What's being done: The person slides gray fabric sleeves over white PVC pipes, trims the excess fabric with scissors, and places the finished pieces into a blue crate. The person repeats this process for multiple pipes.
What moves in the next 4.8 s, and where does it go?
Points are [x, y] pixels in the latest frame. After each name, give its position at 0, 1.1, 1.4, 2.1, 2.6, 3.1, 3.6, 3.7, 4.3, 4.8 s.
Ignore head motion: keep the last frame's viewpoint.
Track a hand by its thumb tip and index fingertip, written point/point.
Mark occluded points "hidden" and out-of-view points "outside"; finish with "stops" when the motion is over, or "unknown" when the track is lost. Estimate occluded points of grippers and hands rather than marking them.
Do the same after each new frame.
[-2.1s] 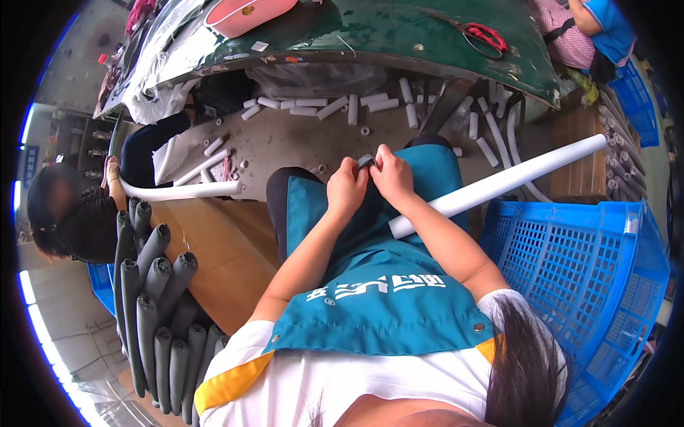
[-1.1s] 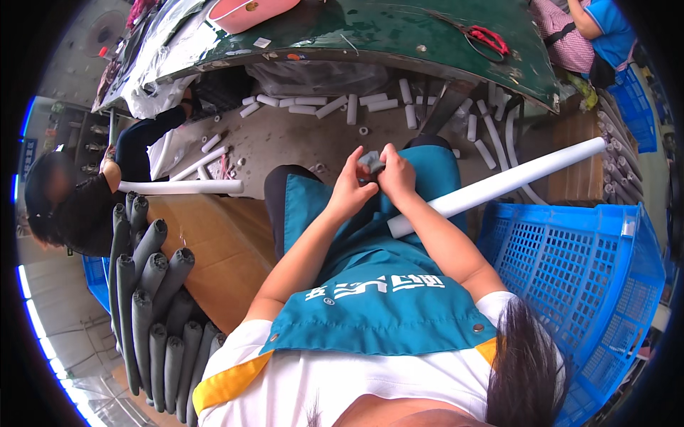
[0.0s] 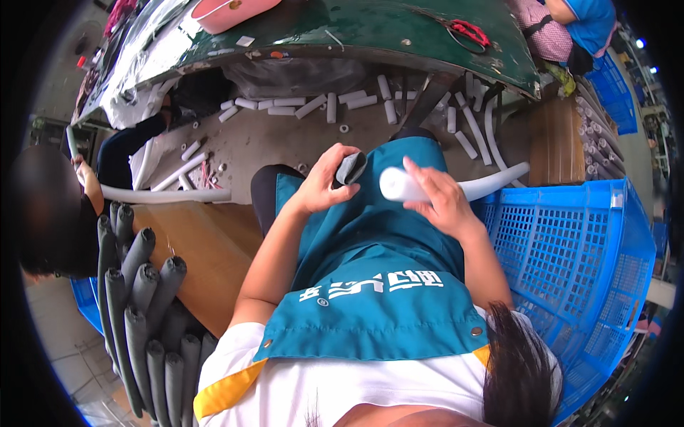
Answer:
gray fabric sleeve: [349, 169] [343, 179] [341, 157] [338, 147] [364, 149] [354, 155] [348, 165] [347, 163] [335, 151] [342, 160]
long white foam tube: [470, 190] [430, 205] [431, 203] [439, 201] [443, 209] [443, 213] stops
left hand: [357, 192]/[358, 155] [340, 176]/[347, 153] [335, 171]/[329, 137] [355, 178]/[354, 177] [318, 151]/[378, 159] [344, 156]/[341, 168] [337, 182]/[338, 173] [336, 181]/[336, 174] [354, 186]/[356, 181] [339, 171]/[342, 177]
right hand: [409, 202]/[407, 163] [364, 197]/[349, 179] [358, 170]/[356, 164] [359, 171]/[360, 168] [364, 172]/[361, 168] [363, 172]/[363, 166] [357, 182]/[359, 180] [359, 176]/[361, 175] [363, 173]/[369, 176] [361, 169]/[359, 162]

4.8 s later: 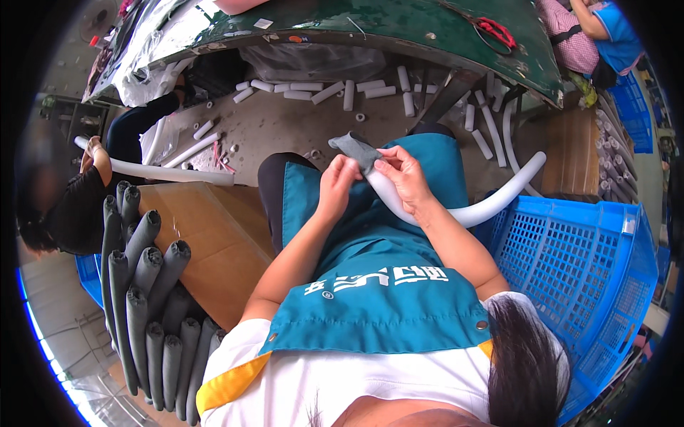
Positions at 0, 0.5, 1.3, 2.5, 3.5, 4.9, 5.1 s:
gray fabric sleeve: [357, 151] [334, 152] [311, 130] [297, 134] [287, 123] [285, 129] [274, 107]
long white foam tube: [457, 217] [451, 198] [415, 197] [412, 205] [395, 199] [381, 197] [384, 199]
left hand: [354, 162]/[356, 169] [353, 145]/[351, 145] [322, 120]/[327, 122] [296, 118]/[307, 119] [265, 97]/[284, 91] [262, 96]/[282, 91] [295, 109]/[313, 103]
right hand: [376, 162]/[374, 154] [377, 196]/[394, 161] [368, 198]/[367, 154] [363, 182]/[376, 173] [347, 157]/[357, 157] [332, 192]/[354, 174] [332, 182]/[355, 170]

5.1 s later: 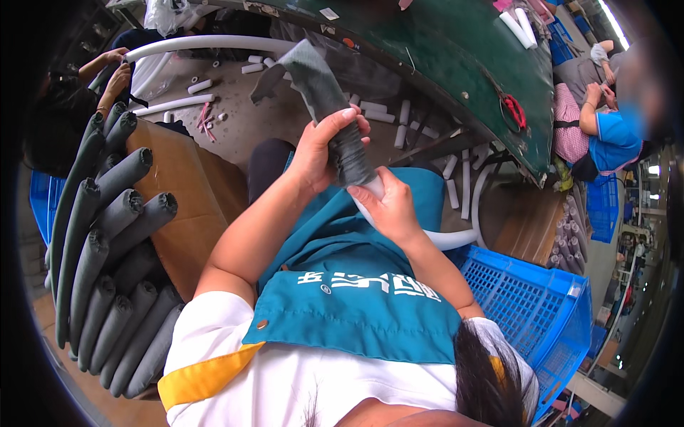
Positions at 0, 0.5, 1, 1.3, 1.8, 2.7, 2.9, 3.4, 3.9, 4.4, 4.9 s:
gray fabric sleeve: [324, 98] [323, 116] [318, 104] [326, 127] [332, 132] [336, 142] [341, 139] [304, 107] [274, 147] [258, 142] [284, 148]
long white foam tube: [390, 219] [395, 218] [394, 219] [394, 220] [394, 220] [402, 212] [389, 204] [381, 185] [372, 215] [341, 193] [379, 217]
left hand: [346, 110]/[357, 111] [333, 108]/[345, 109] [339, 111]/[353, 111] [329, 99]/[342, 103] [327, 97]/[346, 108] [334, 115]/[347, 117] [338, 99]/[365, 107] [250, 40]/[303, 45] [178, 66]/[224, 63] [164, 72]/[211, 67] [185, 62]/[207, 65]
right hand: [348, 189]/[366, 184] [357, 186]/[373, 184] [357, 194]/[372, 187] [357, 204]/[373, 196] [356, 207]/[374, 194] [367, 203]/[384, 189] [361, 215]/[369, 171] [354, 209]/[360, 184] [345, 241]/[355, 210] [305, 218]/[317, 181] [357, 236]/[368, 214]

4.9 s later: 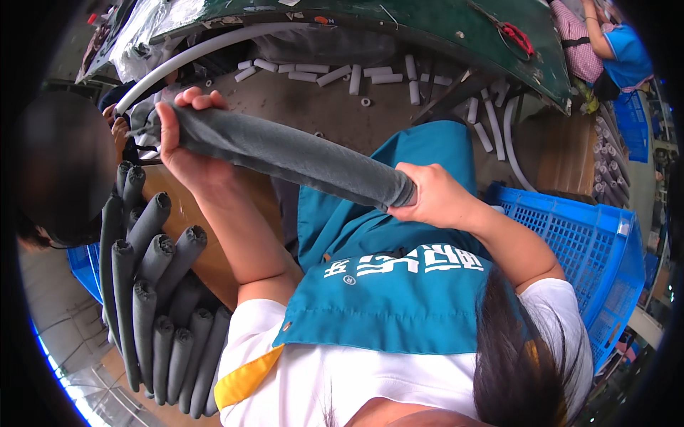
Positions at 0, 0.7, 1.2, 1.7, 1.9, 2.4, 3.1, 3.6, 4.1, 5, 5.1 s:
gray fabric sleeve: [283, 153] [286, 88] [221, 99] [388, 87] [417, 92] [441, 101] [426, 119] [438, 115] [455, 131] [458, 144] [457, 146]
long white foam tube: [401, 192] [389, 162] [370, 59] [436, 90] [452, 94] [472, 98] [460, 125] [463, 123] [479, 145] [500, 148] [501, 147]
left hand: [157, 113]/[178, 106] [346, 98]/[338, 81] [92, 228]/[84, 97] [374, 121]/[306, 20] [322, 91]/[328, 76] [376, 120]/[375, 117] [415, 138]/[402, 125] [428, 127]/[415, 108] [390, 122]/[391, 123] [382, 151]/[383, 151] [380, 155]/[381, 153]
right hand: [387, 214]/[393, 187] [385, 207]/[388, 130] [363, 94]/[334, 31] [406, 107]/[400, 65] [430, 100]/[430, 70] [451, 106]/[443, 75] [416, 131]/[418, 98] [415, 129]/[417, 99] [410, 135]/[409, 99] [406, 139]/[401, 126] [404, 144]/[399, 130]

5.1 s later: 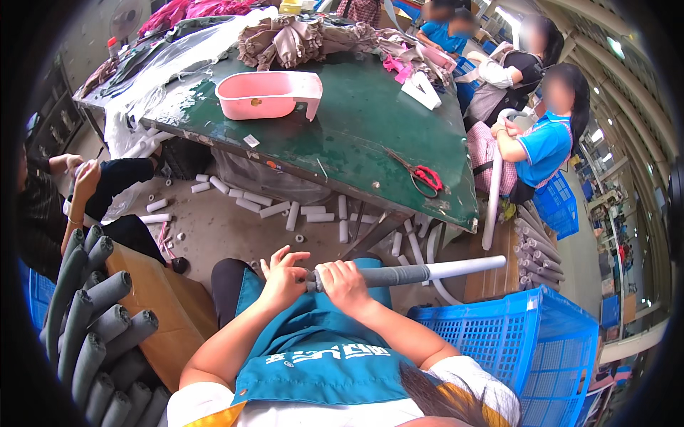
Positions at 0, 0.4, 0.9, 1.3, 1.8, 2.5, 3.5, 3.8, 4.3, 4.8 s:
gray fabric sleeve: [369, 278] [362, 286] [368, 277] [374, 275] [382, 289] [367, 295] [319, 311] [325, 294] [314, 289] [315, 283]
long white foam tube: [406, 274] [388, 286] [393, 286] [402, 273] [409, 284] [391, 288] [340, 300] [364, 287] [361, 277] [345, 274]
left hand: [305, 286]/[306, 284] [308, 293]/[306, 290] [308, 268]/[307, 267] [311, 286]/[309, 284] [314, 308]/[305, 307] [287, 321]/[278, 317] [271, 341]/[244, 361] [260, 313]/[244, 300] [245, 322]/[245, 298] [231, 322]/[237, 301]
right hand: [325, 277]/[321, 266] [319, 283]/[316, 272] [331, 274]/[333, 258] [333, 276]/[332, 271] [339, 292]/[340, 290] [336, 296]/[336, 297] [323, 294]/[324, 290] [320, 288]/[321, 288] [345, 271]/[339, 260] [371, 253]/[371, 249]

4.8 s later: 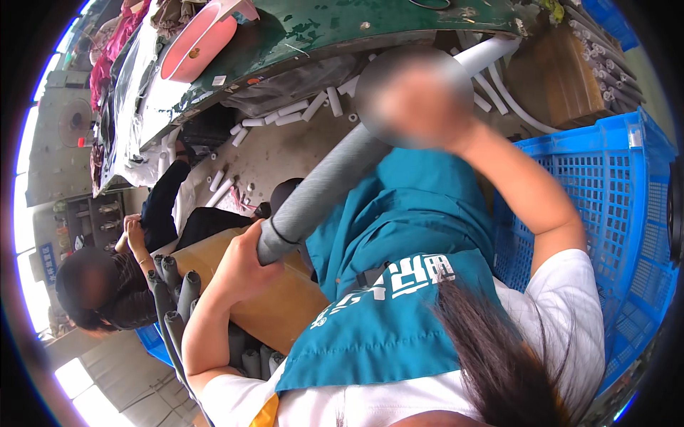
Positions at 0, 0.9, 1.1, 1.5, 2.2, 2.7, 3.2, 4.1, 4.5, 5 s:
gray fabric sleeve: [337, 176] [321, 232] [312, 227] [310, 250] [312, 259] [282, 235] [274, 228] [293, 186] [283, 156] [284, 136]
long white foam tube: [369, 147] [354, 193] [343, 189] [340, 213] [336, 226] [286, 193] [278, 180] [304, 134] [294, 113] [296, 109]
red-handled scissors: [430, 3] [430, 3] [430, 3] [430, 3] [430, 3] [430, 3] [411, 3] [363, 86] [363, 56] [369, 58]
left hand: [277, 261]/[276, 235] [314, 284]/[317, 251] [298, 297]/[301, 259] [298, 304]/[303, 269] [324, 292]/[324, 265] [308, 139]/[311, 155] [277, 118]/[299, 124] [327, 62]/[331, 74] [330, 42]/[334, 51] [337, 42]/[343, 55]
right hand: [389, 106]/[384, 101] [350, 179]/[348, 178] [392, 113]/[391, 112] [374, 158]/[367, 152] [376, 163]/[370, 157] [371, 24]/[365, 6] [425, 19]/[429, 3] [359, 97]/[352, 98] [357, 63]/[358, 75] [369, 67]/[380, 75]

